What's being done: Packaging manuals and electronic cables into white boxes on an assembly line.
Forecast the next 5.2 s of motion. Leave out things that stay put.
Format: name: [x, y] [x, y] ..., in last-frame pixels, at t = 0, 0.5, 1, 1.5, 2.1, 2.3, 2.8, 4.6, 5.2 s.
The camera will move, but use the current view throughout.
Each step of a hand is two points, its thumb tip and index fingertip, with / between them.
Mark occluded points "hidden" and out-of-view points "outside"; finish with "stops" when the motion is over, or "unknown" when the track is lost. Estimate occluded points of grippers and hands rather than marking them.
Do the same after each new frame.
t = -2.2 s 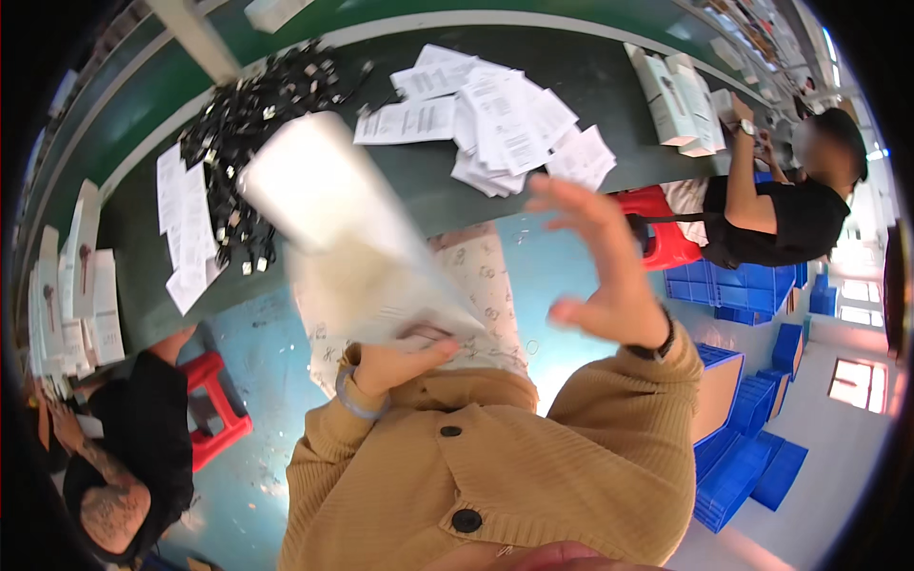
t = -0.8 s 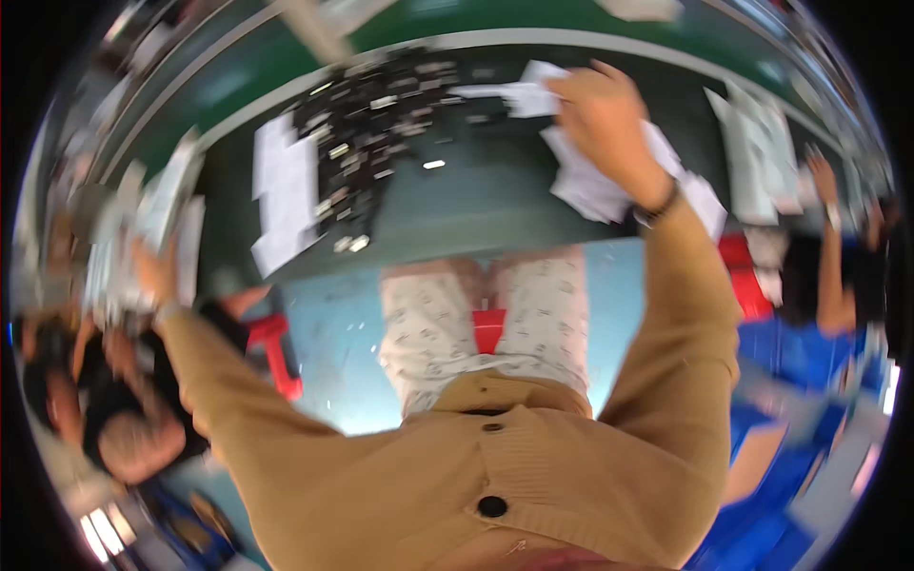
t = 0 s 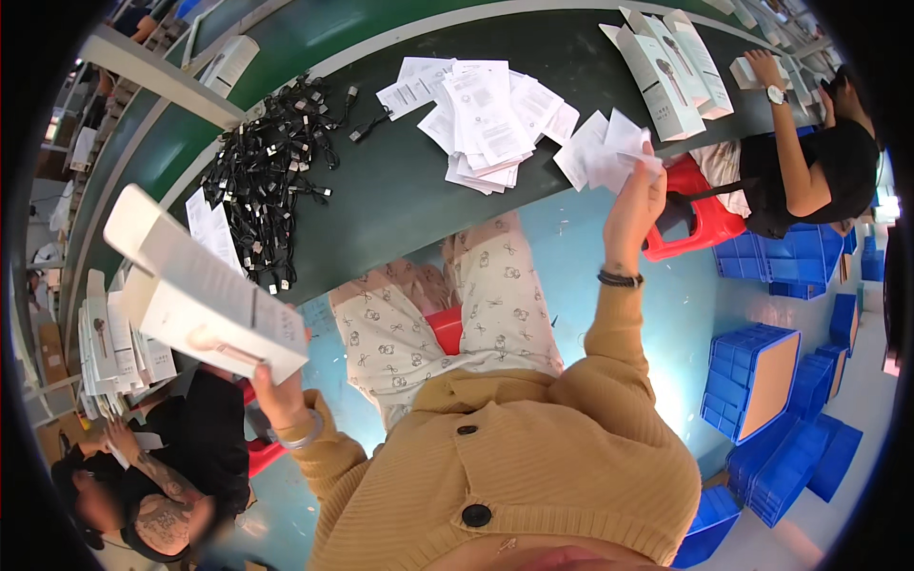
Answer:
white product box: [214, 307] [265, 296] [430, 265] [433, 269] [431, 277] [423, 276] [477, 230] [696, 52] [696, 52]
folded paper manual: [628, 147] [561, 44] [507, 217] [357, 220] hidden hidden hidden hidden hidden
folded paper manual: hidden hidden hidden hidden hidden hidden [607, 95] [607, 95] [572, 73]
bundled black USB cable: [368, 128] [368, 128] [368, 128] [368, 128] [376, 126] [332, 134] hidden hidden hidden
left hand: [262, 369]/[252, 312] [320, 375]/[306, 319] [420, 366]/[376, 307] [417, 375]/[380, 315] [407, 355]/[367, 303] [403, 352]/[362, 303] [481, 323]/[430, 258] [158, 302]/[137, 312] [138, 314]/[137, 299]
right hand: [641, 161]/[642, 145] [576, 54]/[569, 51] [596, 165]/[550, 155] [389, 176]/[367, 182] [389, 120]/[378, 110] [363, 127]/[347, 113] [477, 340]/[491, 199] [580, 141]/[581, 131] [580, 85]/[582, 79]

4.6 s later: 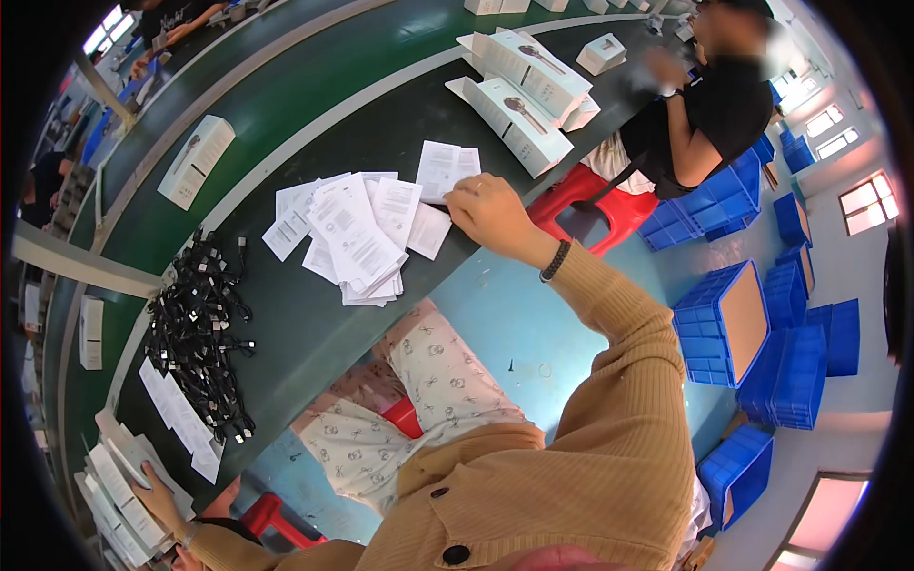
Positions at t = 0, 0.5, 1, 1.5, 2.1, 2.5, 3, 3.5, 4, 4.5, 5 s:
white product box: [140, 460] [136, 458] [161, 437] [317, 403] [325, 425] [315, 430] [310, 395] [481, 121] [476, 132] stops
white product box: hidden hidden hidden [156, 424] [156, 424] [156, 424] [156, 424] [156, 424] [156, 424] [149, 416] [252, 395]
folded paper manual: [466, 168] [419, 155] [425, 149] [377, 301] [339, 418] hidden hidden hidden hidden hidden hidden
folded paper manual: hidden hidden hidden hidden [508, 180] [508, 180] [508, 180] [508, 180] [539, 180] [538, 157] [427, 481]
left hand: [146, 467]/[131, 478] [133, 482]/[127, 468] [146, 469]/[148, 414] [371, 457]/[313, 387] [383, 465]/[332, 405] [369, 458]/[319, 411] [375, 454]/[346, 365] [228, 438]/[183, 406] [171, 468]/[141, 477] [170, 431]/[137, 437] [332, 444]/[241, 412]
right hand: [450, 214]/[448, 204] [431, 162]/[433, 154] [440, 145]/[443, 138] [401, 296]/[379, 282] [272, 347]/[252, 311] [245, 298]/[252, 284] [395, 466]/[333, 391] [491, 139]/[494, 99] [556, 204]/[543, 173] [551, 162]/[546, 153] [444, 419]/[447, 424]

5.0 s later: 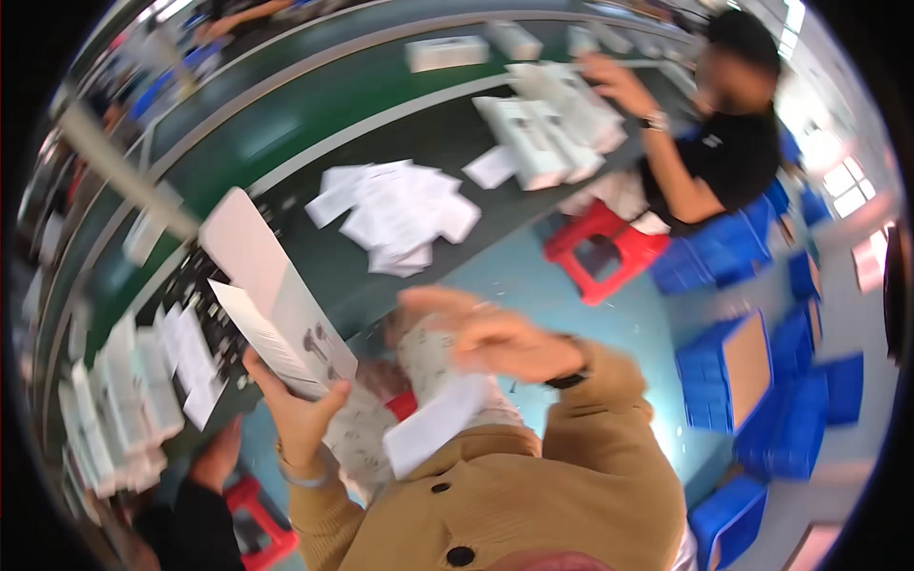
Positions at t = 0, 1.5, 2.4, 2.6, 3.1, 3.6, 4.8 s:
white product box: [283, 314] [347, 369] [365, 324] [416, 252] [577, 117] hidden hidden
white product box: hidden hidden hidden hidden hidden [120, 366] [302, 316]
folded paper manual: [436, 423] [343, 371] hidden hidden hidden hidden hidden
folded paper manual: hidden hidden hidden hidden [422, 210] [437, 189] [389, 417]
left hand: [345, 381]/[262, 335] [383, 433]/[341, 370] [416, 394]/[366, 336] [455, 392]/[373, 298] [183, 346]/[135, 338] [135, 378]/[102, 377] [313, 379]/[254, 331]
right hand: [468, 357]/[468, 364] [311, 269]/[307, 251] [399, 399]/[367, 318] [446, 323]/[459, 241] [562, 107]/[573, 81] [437, 249]/[418, 209] [421, 348]/[411, 363]

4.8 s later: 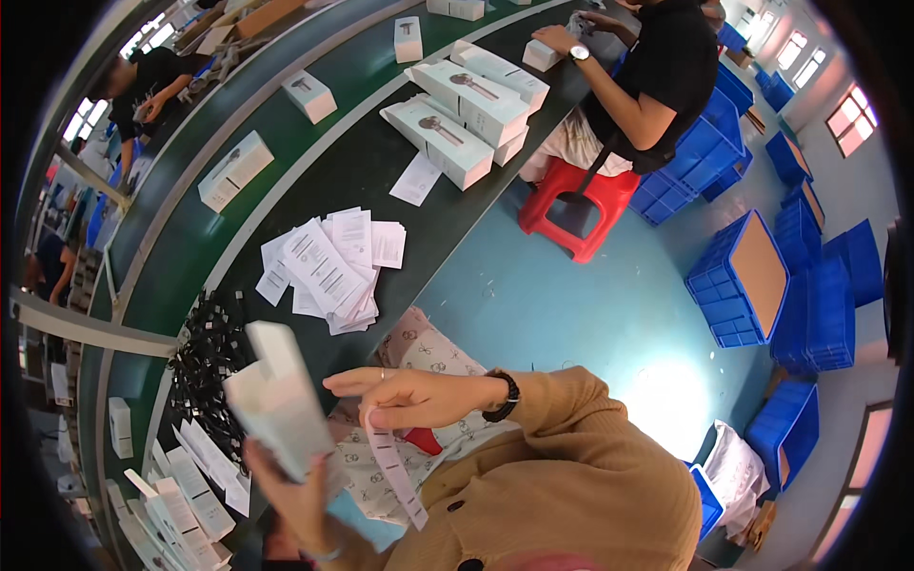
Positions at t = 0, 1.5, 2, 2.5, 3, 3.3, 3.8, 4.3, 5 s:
white product box: [283, 407] [357, 433] [342, 455] [313, 406] [386, 389] [377, 383] [413, 165] [417, 125] [417, 125]
white product box: hidden hidden hidden [183, 521] [183, 521] [183, 521] [183, 521] [180, 515] [382, 447]
folded paper manual: [394, 468] [379, 386] hidden hidden hidden hidden hidden hidden hidden
bundled black USB cable: hidden hidden [235, 372] [353, 420] [365, 369] [382, 390] hidden hidden hidden
left hand: [314, 460]/[250, 435] [401, 473]/[354, 418] [384, 486]/[327, 439] [384, 472]/[345, 385] [425, 435]/[381, 358] [425, 446]/[367, 371] [307, 458]/[256, 421] [186, 506]/[155, 514] [374, 481]/[359, 423]
right hand: [377, 422]/[377, 433] [339, 428]/[315, 422] [247, 374]/[235, 375] [401, 469]/[350, 422] [405, 424]/[362, 380] [401, 423]/[351, 367] [440, 169]/[429, 118] [376, 272]/[336, 245] [366, 288]/[343, 276]

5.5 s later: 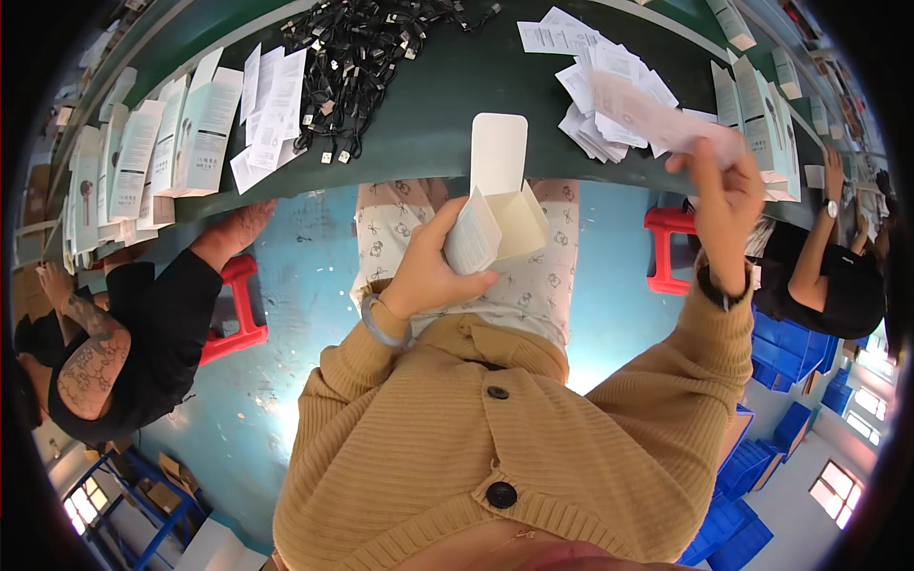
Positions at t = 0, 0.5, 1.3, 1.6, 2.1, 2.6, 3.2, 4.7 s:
white product box: [496, 221] [507, 244] [491, 236] [462, 212] [468, 207] [610, 111] [751, 132] hidden
folded paper manual: [664, 121] [579, 247] [495, 189] [459, 182] hidden hidden hidden hidden
left hand: [494, 278]/[481, 201] [489, 300]/[485, 214] [481, 293]/[476, 207] [462, 286]/[461, 196] [468, 273]/[450, 180] [559, 278]/[513, 108] [473, 197]/[451, 138] [320, 265]/[303, 154]
right hand: [696, 146]/[684, 132] [638, 219]/[626, 212] [520, 214]/[493, 168] [521, 25]/[501, 4] [527, 157]/[501, 122] [626, 217]/[677, 134] [724, 127]/[728, 123] [725, 135]/[714, 112]

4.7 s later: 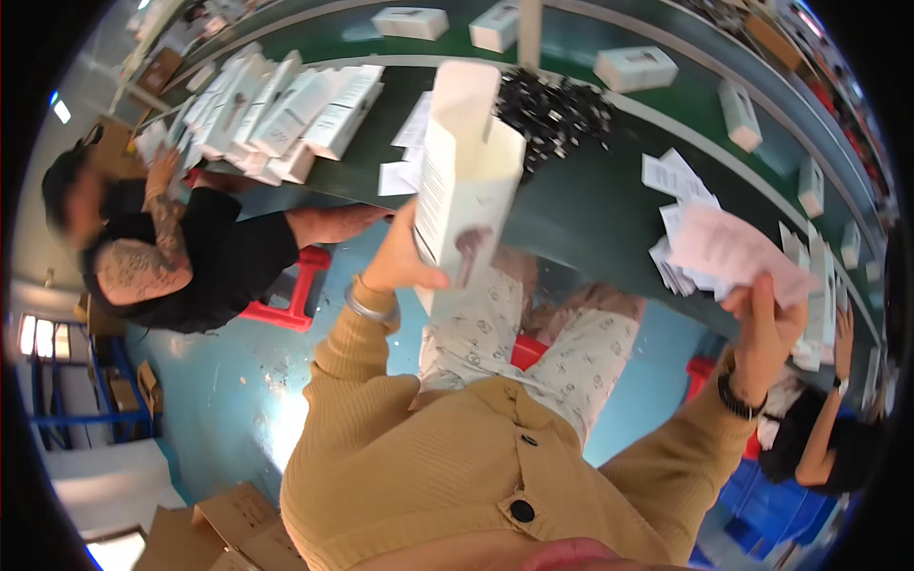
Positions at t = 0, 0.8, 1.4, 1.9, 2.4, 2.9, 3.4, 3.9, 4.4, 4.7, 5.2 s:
white product box: [466, 200] [547, 292] [561, 285] [714, 256] [790, 272] hidden hidden hidden hidden hidden hidden
white product box: hidden hidden hidden hidden hidden [295, 112] [534, 214] [562, 283] [496, 266] [532, 267] [652, 250]
folded paper manual: [740, 254] [539, 294] hidden hidden hidden hidden hidden hidden hidden hidden hidden
folded paper manual: hidden hidden hidden hidden [695, 247] [705, 239] [717, 246] [605, 234] [486, 275] hidden hidden
bundled black USB cable: hidden hidden hidden hidden hidden hidden hidden hidden [595, 139] [611, 214] hidden
left hand: [441, 281]/[450, 193] [502, 350]/[532, 281] [522, 337]/[547, 269] [626, 302]/[642, 238] [386, 113]/[341, 78] [349, 138]/[321, 108] [482, 283]/[486, 215] [498, 342]/[518, 273] [483, 332]/[481, 262] [498, 332]/[505, 265] [578, 371]/[587, 266]
right hand: [760, 274]/[757, 257] [603, 153]/[616, 143] [632, 294]/[622, 262] [685, 336]/[737, 278] [754, 291]/[760, 254] [722, 276]/[719, 269] [773, 280]/[781, 256] [642, 252]/[645, 217] [590, 134]/[593, 136] [643, 219]/[645, 210] [640, 323]/[700, 262]

